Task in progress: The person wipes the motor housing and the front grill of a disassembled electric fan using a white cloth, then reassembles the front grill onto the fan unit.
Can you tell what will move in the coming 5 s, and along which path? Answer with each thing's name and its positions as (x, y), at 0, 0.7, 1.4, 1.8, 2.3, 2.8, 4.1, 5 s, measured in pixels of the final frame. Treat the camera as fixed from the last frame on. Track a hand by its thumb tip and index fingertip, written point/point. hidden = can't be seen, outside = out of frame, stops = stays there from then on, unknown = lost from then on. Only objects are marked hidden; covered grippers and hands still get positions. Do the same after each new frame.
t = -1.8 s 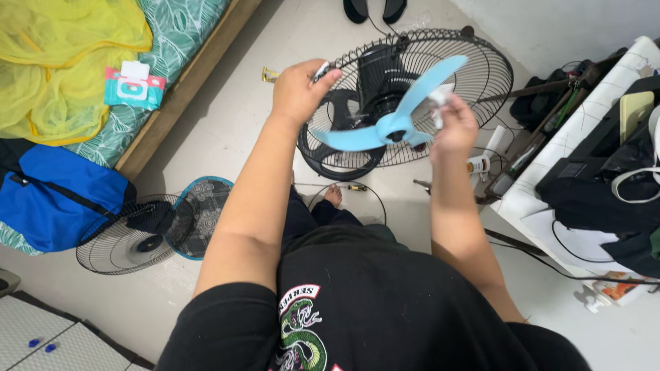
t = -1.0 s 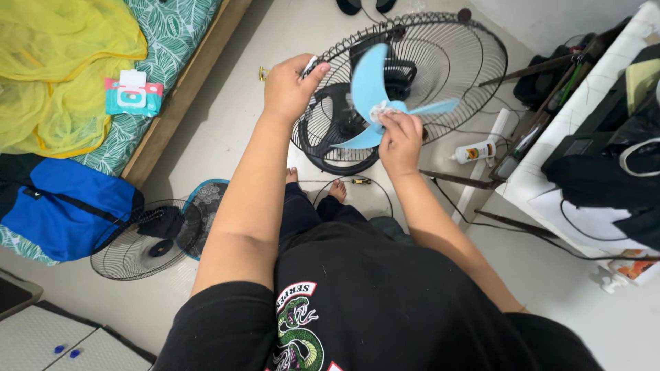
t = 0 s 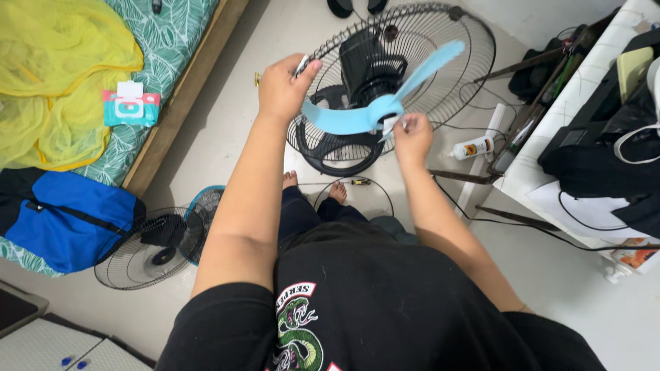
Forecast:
black standing fan with blue blades: (382, 89) (379, 93) (378, 85) (379, 68) (383, 89) (372, 103) (361, 63) (296, 96)
white cleaning cloth: (392, 124) (406, 138) (423, 43) (448, 88) (463, 114) (356, 160) (249, 137) (248, 161)
left hand: (321, 64)/(310, 70) (290, 76)/(285, 78) (333, 79)/(324, 41) (319, 73)/(323, 38) (305, 73)/(318, 39) (299, 73)/(315, 43) (247, 123)/(259, 113) (249, 149)/(258, 142)
right hand: (396, 121)/(405, 119) (408, 150)/(412, 141) (422, 40)/(417, 23) (435, 31)/outside (456, 110)/(463, 97) (361, 152)/(355, 151) (312, 58)/(309, 42) (261, 171)/(254, 156)

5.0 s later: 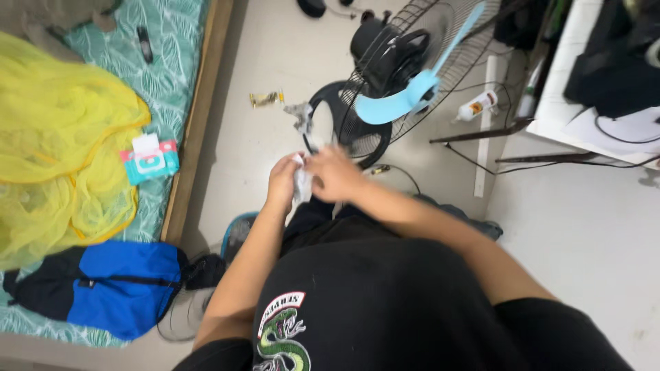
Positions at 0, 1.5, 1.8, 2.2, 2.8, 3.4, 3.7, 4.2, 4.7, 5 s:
round black wire front grill: (191, 309) (191, 309) (191, 309) (191, 309) (191, 309) (137, 275) (136, 278) (157, 246) (336, 213) (360, 249)
white cleaning cloth: (301, 179) (272, 259) (216, 327) outside hidden hidden hidden (128, 292) (192, 238) (245, 192)
left hand: (297, 168)/(303, 159) (276, 243)/(268, 239) (221, 324)/(215, 320) (206, 364)/(224, 362) (201, 361)/(212, 361) (215, 329)/(227, 333) (180, 330)/(188, 329) (95, 289)/(116, 275) (186, 205)/(220, 201) (230, 188)/(249, 171)
right hand: (319, 185)/(309, 172) (423, 284)/(423, 272) (397, 238)/(397, 234) (334, 242)/(333, 239) (184, 259)/(180, 254) (154, 259)/(148, 247) (157, 267)/(165, 255) (282, 186)/(283, 215) (518, 211)/(491, 231) (490, 205)/(502, 217)

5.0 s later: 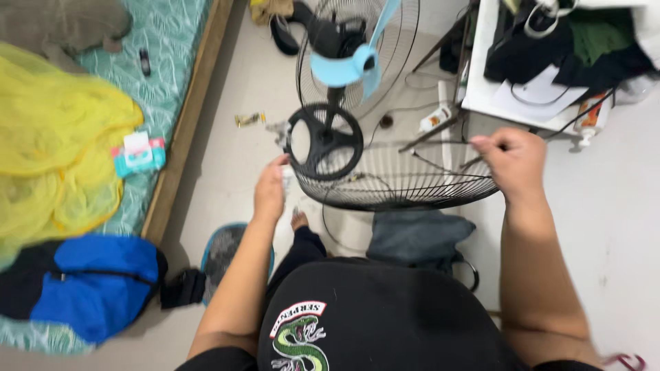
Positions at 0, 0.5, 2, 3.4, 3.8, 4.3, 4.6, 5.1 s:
round black wire front grill: (394, 180) (391, 115) (399, 103) (331, 175) (328, 176) (358, 161) (384, 152) (360, 151)
thin black fan rim ring: (361, 214) (361, 214) (361, 214) (361, 214) (365, 214) (431, 192) (488, 184) (515, 178)
left hand: (277, 171)/(289, 162) (340, 112)/(322, 123) (382, 88)/(369, 93) (343, 158)/(342, 166) (339, 161)/(339, 168) (366, 152)/(363, 153) (391, 145)/(382, 143) (371, 155)/(353, 153)
right hand: (478, 138)/(488, 153) (409, 68)/(432, 60) (451, 141)/(447, 147) (386, 228)/(391, 221) (381, 213)/(385, 216) (464, 180)/(462, 182) (540, 170)/(530, 179) (579, 167)/(573, 177)

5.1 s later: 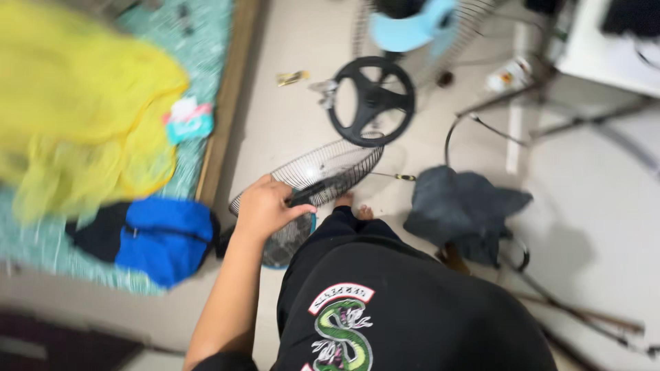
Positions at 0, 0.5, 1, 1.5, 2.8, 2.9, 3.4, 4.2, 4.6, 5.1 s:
round black wire front grill: (311, 180) (130, 214) (135, 224) (135, 211) stops
thin black fan rim ring: (557, 211) (468, 227) (403, 192) (344, 180) (320, 138) (323, 137) (202, 87) (220, 87) (211, 72) (181, 55)
white cleaning cloth: hidden hidden hidden (160, 209) (349, 213) (347, 194) (411, 163) (250, 120) (286, 144) (253, 144)
small white wipe piece: hidden hidden hidden hidden (308, 178) (305, 151) (214, 138) (172, 119) (150, 109) (97, 91)
left hand: (309, 203)/(283, 200) (134, 232)/(105, 240) (166, 261)/(161, 260) (153, 210)/(155, 199) (286, 153)/(304, 135) (290, 135)/(307, 121) (186, 98)/(203, 86) (207, 109)/(223, 96) (123, 84)/(145, 70) (57, 60)/(74, 46)
right hand: (654, 262)/(639, 270) (487, 220)/(500, 223) (404, 214)/(419, 214) (345, 178)/(351, 172) (382, 194)/(363, 189) (388, 189)/(370, 177) (470, 152)/(442, 153) (247, 122)/(246, 99) (282, 156)/(283, 128) (250, 150)/(250, 127)

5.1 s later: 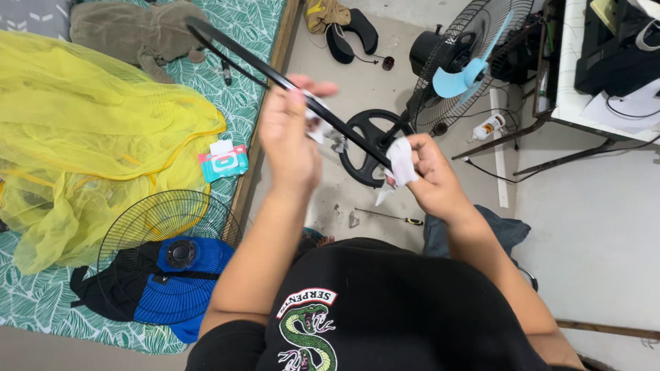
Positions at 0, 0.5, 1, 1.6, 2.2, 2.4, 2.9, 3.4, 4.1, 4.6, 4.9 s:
thin black fan rim ring: (297, 101) (305, 123) (329, 94) (359, 127) (402, 114) (385, 114) (367, 129) (360, 111) (381, 127) (380, 127) (386, 130)
white cleaning cloth: (401, 163) (397, 166) (379, 163) (395, 157) (404, 167) (397, 172) (408, 163) (413, 145) (375, 166) (419, 148) (435, 140)
small white wipe piece: (315, 118) (291, 111) hidden hidden hidden hidden hidden hidden hidden hidden hidden
left hand: (298, 95)/(307, 85) (277, 80)/(287, 74) (370, 124)/(383, 115) (385, 178)/(387, 179) (376, 189)/(375, 199) (367, 187)/(373, 185) (356, 189)/(348, 183) (347, 180)/(341, 185) (364, 199)/(347, 203) (332, 228)/(310, 226) (318, 226)/(301, 226)
right hand: (398, 168)/(399, 150) (396, 171)/(394, 154) (379, 168)/(387, 142) (398, 149)/(401, 132) (451, 137)/(400, 133) (422, 149)/(402, 135) (450, 137)/(435, 122) (444, 141)/(424, 117) (394, 154)/(392, 152) (444, 128)/(433, 128) (464, 116)/(451, 113)

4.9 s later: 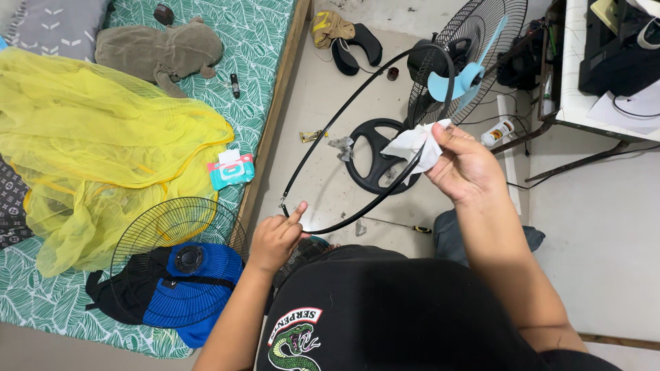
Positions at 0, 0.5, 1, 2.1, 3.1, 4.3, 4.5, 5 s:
thin black fan rim ring: (369, 140) (402, 142) (434, 138) (395, 171) (391, 164) (401, 144) (412, 147) (402, 150)
white cleaning cloth: (417, 148) (434, 166) (464, 163) (452, 172) (421, 200) (420, 189) (436, 172) (446, 143)
left hand: (309, 234)/(292, 233) (406, 236)/(392, 220) (436, 240)/(415, 243) (349, 290)/(337, 275) (412, 244)/(394, 259) (432, 224)/(416, 232) (434, 236)/(415, 243) (409, 266)/(390, 269)
right hand: (442, 125)/(430, 123) (452, 153)/(443, 150) (484, 150)/(475, 146) (470, 147)/(459, 150) (427, 178)/(423, 178) (426, 166)/(421, 167) (445, 148)/(437, 151) (463, 108)/(453, 115)

